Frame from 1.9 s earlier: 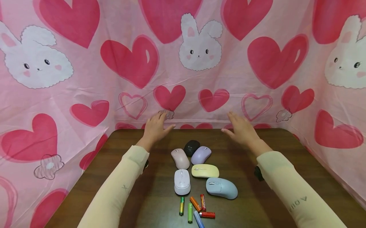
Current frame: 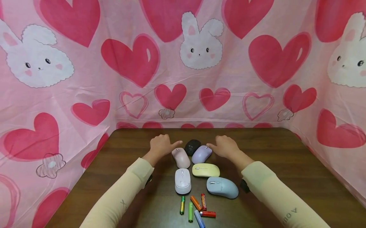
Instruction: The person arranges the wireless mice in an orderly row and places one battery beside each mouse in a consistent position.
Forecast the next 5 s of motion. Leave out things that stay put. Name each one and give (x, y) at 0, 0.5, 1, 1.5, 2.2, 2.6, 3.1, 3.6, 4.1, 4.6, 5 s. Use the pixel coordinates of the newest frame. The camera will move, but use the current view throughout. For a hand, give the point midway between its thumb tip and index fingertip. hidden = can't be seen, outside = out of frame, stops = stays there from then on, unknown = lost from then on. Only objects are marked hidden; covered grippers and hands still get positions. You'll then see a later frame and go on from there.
pink wireless mouse: (181, 158) (181, 158) (181, 158) (181, 158) (179, 159) (175, 159) (167, 155) (159, 151) stops
left hand: (173, 145) (178, 154) (180, 155) (181, 156) (180, 157) (178, 158) (170, 153) (161, 150) (158, 149) stops
right hand: (212, 145) (204, 147) (201, 153) stops

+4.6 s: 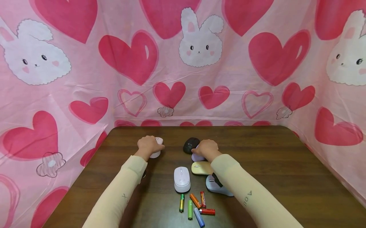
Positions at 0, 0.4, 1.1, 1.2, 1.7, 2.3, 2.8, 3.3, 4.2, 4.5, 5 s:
purple wireless mouse: (200, 153) (200, 153) (203, 152) (202, 152) (205, 150) (211, 148) (221, 146) (229, 147) (232, 150) stops
left hand: (157, 147) (157, 147) (158, 146) (158, 147) (158, 147) (157, 147) (157, 147) (157, 147) (159, 144) (165, 141) (176, 144)
right hand: (198, 151) (199, 151) (201, 152) (201, 152) (204, 150) (211, 148) (221, 147) (229, 148) (234, 151) stops

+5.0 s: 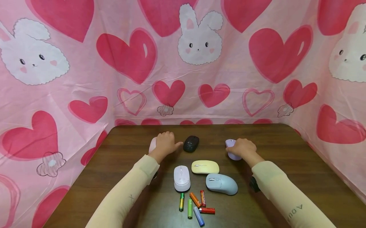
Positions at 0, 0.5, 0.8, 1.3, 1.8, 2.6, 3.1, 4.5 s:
left hand: (176, 143) (184, 147) (186, 148) (187, 146) (189, 148) (190, 146) (193, 148) (193, 149)

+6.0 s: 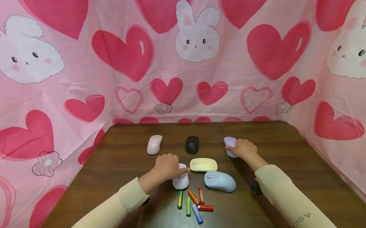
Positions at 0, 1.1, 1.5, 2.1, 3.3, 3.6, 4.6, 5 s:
white wireless mouse: (181, 177) (181, 176) (181, 176) (181, 177) (180, 177) (179, 177) (172, 174) (166, 172)
left hand: (182, 172) (182, 179) (182, 179) (182, 179) (179, 181) (178, 181) (169, 177) (164, 175)
right hand: (234, 148) (231, 150) (225, 155) (219, 165) (206, 169) (205, 170) (205, 170) (203, 167)

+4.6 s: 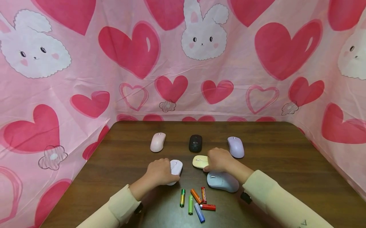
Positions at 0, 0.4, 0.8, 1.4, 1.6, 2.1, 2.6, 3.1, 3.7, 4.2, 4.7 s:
white wireless mouse: (174, 172) (169, 170) (162, 166) (153, 163) (152, 163) (151, 164) (149, 164) (149, 164) (148, 165) stops
yellow wireless mouse: (206, 163) (204, 160) (202, 160) (200, 164) (198, 165) (198, 167) (198, 168) stops
left hand: (172, 175) (167, 173) (160, 170) (150, 166) (150, 166) (148, 167) (147, 167) (146, 167) (147, 168) stops
right hand: (208, 169) (206, 166) (203, 165) (200, 169) (198, 170) stops

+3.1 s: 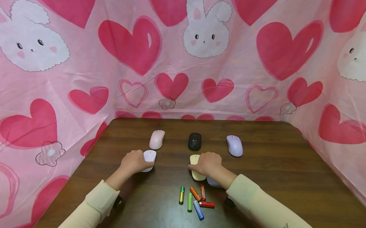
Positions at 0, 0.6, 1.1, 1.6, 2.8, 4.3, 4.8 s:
right hand: (196, 169) (197, 169) (196, 169) (196, 169) (203, 166) (218, 180) (222, 182)

